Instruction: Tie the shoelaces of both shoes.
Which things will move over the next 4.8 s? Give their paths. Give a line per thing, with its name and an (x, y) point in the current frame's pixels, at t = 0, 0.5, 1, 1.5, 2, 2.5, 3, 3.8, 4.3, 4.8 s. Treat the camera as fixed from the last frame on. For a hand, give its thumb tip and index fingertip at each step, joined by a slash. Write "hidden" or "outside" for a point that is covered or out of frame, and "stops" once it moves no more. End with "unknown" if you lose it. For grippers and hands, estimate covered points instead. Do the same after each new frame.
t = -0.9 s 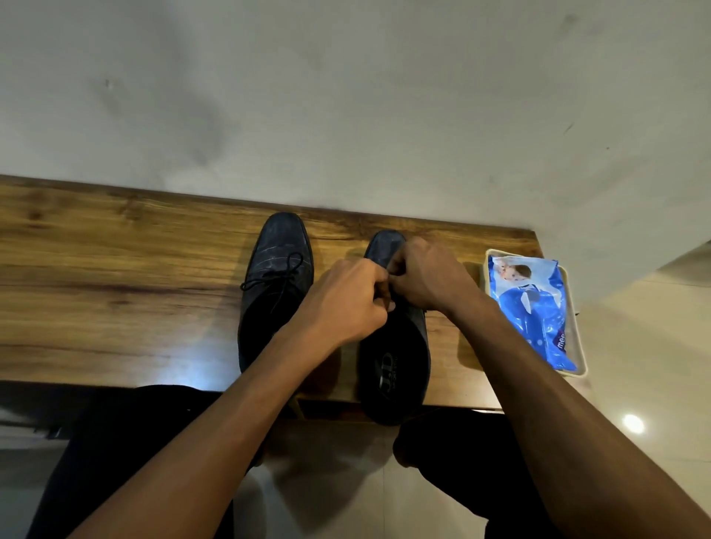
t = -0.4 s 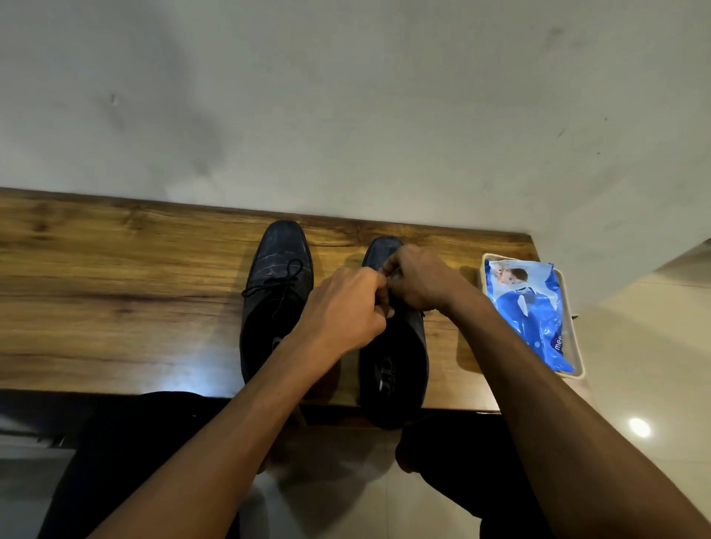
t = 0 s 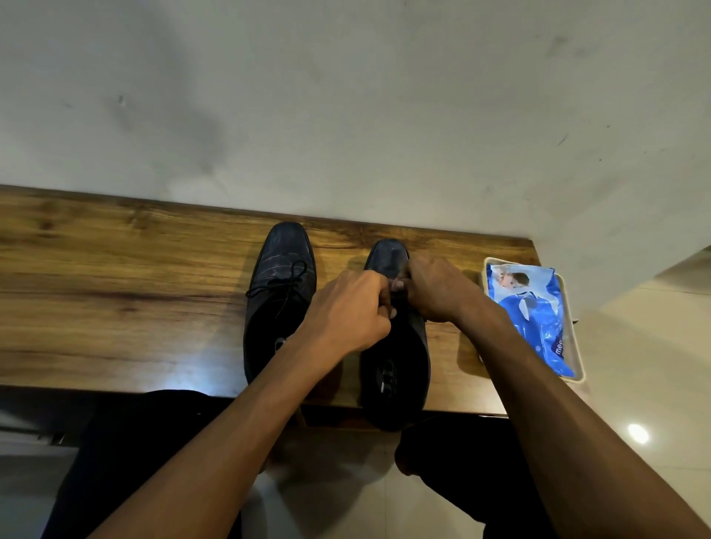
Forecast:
thin black shoelace: (396, 297) (401, 297) (412, 305) (435, 322) (435, 311) (432, 293) (419, 300) (407, 301) (411, 300) (413, 299)
left hand: (389, 309)/(388, 305) (391, 308)/(388, 308) (392, 300)/(379, 319) (405, 298)/(411, 308) (416, 300)/(415, 309) (415, 296)/(409, 305) (405, 296)/(402, 305) (391, 296)/(398, 296) (398, 287)/(403, 298) (389, 286)/(392, 290)
right hand: (401, 286)/(406, 294) (418, 296)/(390, 290) (421, 305)/(412, 299) (422, 330)/(417, 339) (424, 281)/(417, 287) (426, 269)/(424, 263) (408, 297)/(396, 285) (396, 300)/(413, 319) (404, 295)/(401, 292) (417, 300)/(417, 304)

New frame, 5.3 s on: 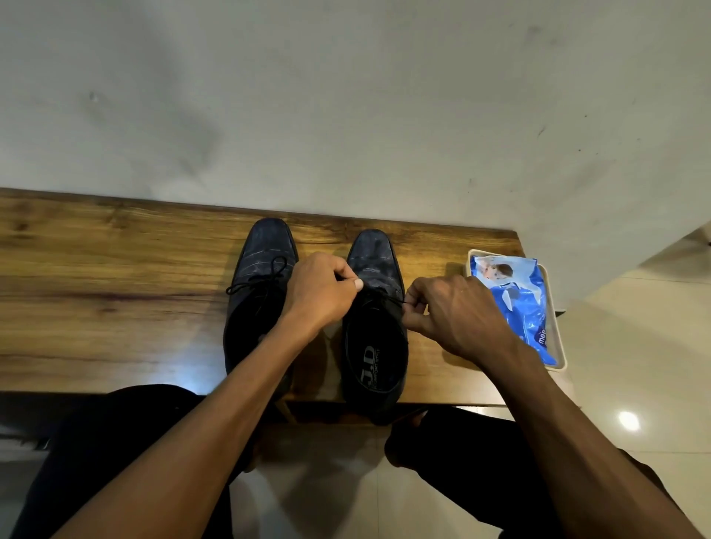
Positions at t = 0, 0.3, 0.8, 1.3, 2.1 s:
black leather dress shoe: (260, 297) (260, 297) (262, 306) (290, 300) (296, 296)
black leather dress shoe: (374, 322) (374, 322) (373, 322) (353, 307) (355, 302)
thin black shoelace: (380, 293) (378, 294) (344, 286) stops
left hand: (359, 279)/(360, 285) (360, 274)/(360, 278) (260, 329)/(233, 309) (268, 304)/(265, 296) (282, 294)/(273, 278)
right hand: (403, 308)/(409, 309) (400, 306)/(405, 311) (384, 328)/(398, 303) (372, 306)/(379, 292) (365, 302)/(384, 279)

